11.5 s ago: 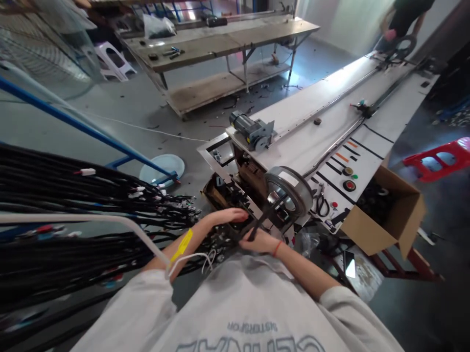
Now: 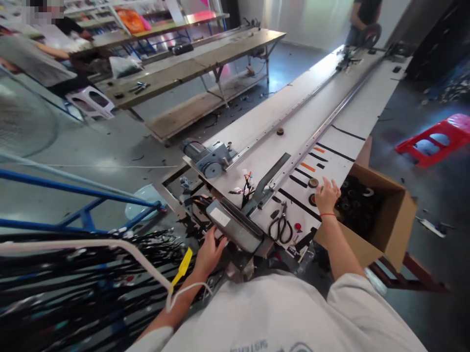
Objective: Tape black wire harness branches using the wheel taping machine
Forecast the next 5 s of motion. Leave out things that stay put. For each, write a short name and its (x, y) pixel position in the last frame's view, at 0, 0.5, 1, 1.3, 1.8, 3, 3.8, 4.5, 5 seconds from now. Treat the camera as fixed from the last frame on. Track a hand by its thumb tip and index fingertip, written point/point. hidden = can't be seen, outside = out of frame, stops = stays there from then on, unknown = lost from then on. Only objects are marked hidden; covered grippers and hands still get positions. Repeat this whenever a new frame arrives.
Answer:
black wire harness: (245, 198) (247, 197) (249, 193) (245, 195) (243, 194) (248, 192) (254, 188) (256, 186) (251, 192)
left hand: (223, 239)/(221, 231) (202, 265)/(203, 266) (204, 265)/(202, 266) (220, 243)/(218, 251) (211, 253)/(209, 261) (201, 259)/(207, 264) (205, 263)/(207, 270) (199, 247)/(209, 234) (249, 264)/(224, 241)
right hand: (319, 186)/(318, 179) (319, 198)/(321, 191) (303, 214)/(326, 217) (298, 221)/(323, 224) stops

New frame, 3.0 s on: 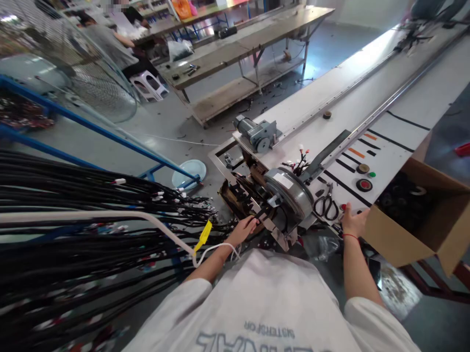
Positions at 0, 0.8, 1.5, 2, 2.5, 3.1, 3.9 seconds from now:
black wire harness: (300, 167) (306, 164) (308, 162) (308, 165) (307, 164) (316, 160) (319, 158)
left hand: (256, 218)/(257, 225) (259, 222)/(258, 229) (256, 208)/(259, 201) (298, 230)/(284, 203) (263, 228)/(261, 231) (263, 218)/(263, 226) (271, 207)/(271, 216)

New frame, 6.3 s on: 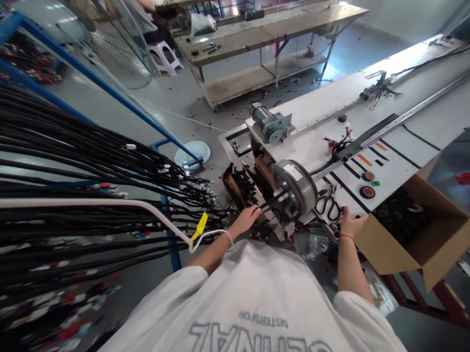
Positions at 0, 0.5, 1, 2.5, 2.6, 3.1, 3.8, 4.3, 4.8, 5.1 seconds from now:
black scissors: (328, 203) (328, 203) (328, 203) (328, 203) (328, 203) (328, 203) (328, 203) (328, 203) (278, 203) (304, 242)
black wire harness: (330, 161) (333, 160) (332, 160) (338, 160) (338, 159) (339, 158) (340, 156) (332, 156) (333, 158) (332, 152)
left hand: (260, 209)/(260, 215) (269, 203)/(268, 210) (249, 223)/(247, 224) (271, 206)/(269, 203) (270, 209)/(268, 210) (268, 205)/(267, 212) (274, 188)/(274, 195) (277, 187)/(271, 185) (271, 181)/(269, 164) (271, 183)/(267, 191)
right hand: (345, 207)/(367, 214) (346, 206)/(367, 215) (347, 206)/(366, 215) (346, 206)/(366, 215) (346, 206)/(366, 215) (346, 206)/(366, 214) (289, 155)/(289, 170) (326, 213)/(333, 207) (277, 193)/(269, 216) (301, 222)/(301, 249)

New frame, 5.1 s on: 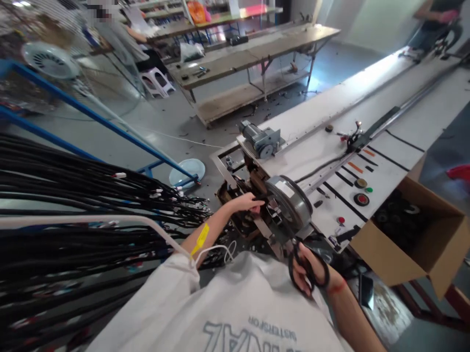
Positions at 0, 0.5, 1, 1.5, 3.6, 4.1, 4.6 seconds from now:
black scissors: (304, 266) (338, 236) (324, 215) (321, 213) stops
black wire harness: (323, 166) (320, 167) (320, 171) (319, 172) (336, 168) (339, 166) hidden
left hand: (267, 202)/(263, 210) (279, 227)/(276, 231) (258, 209)/(260, 215) (279, 201)/(274, 212) (275, 228)/(267, 240) (276, 229)/(269, 240) unknown
right hand: (299, 244)/(301, 273) (347, 230)/(336, 252) (315, 211)/(319, 219) (346, 209)/(345, 208) unknown

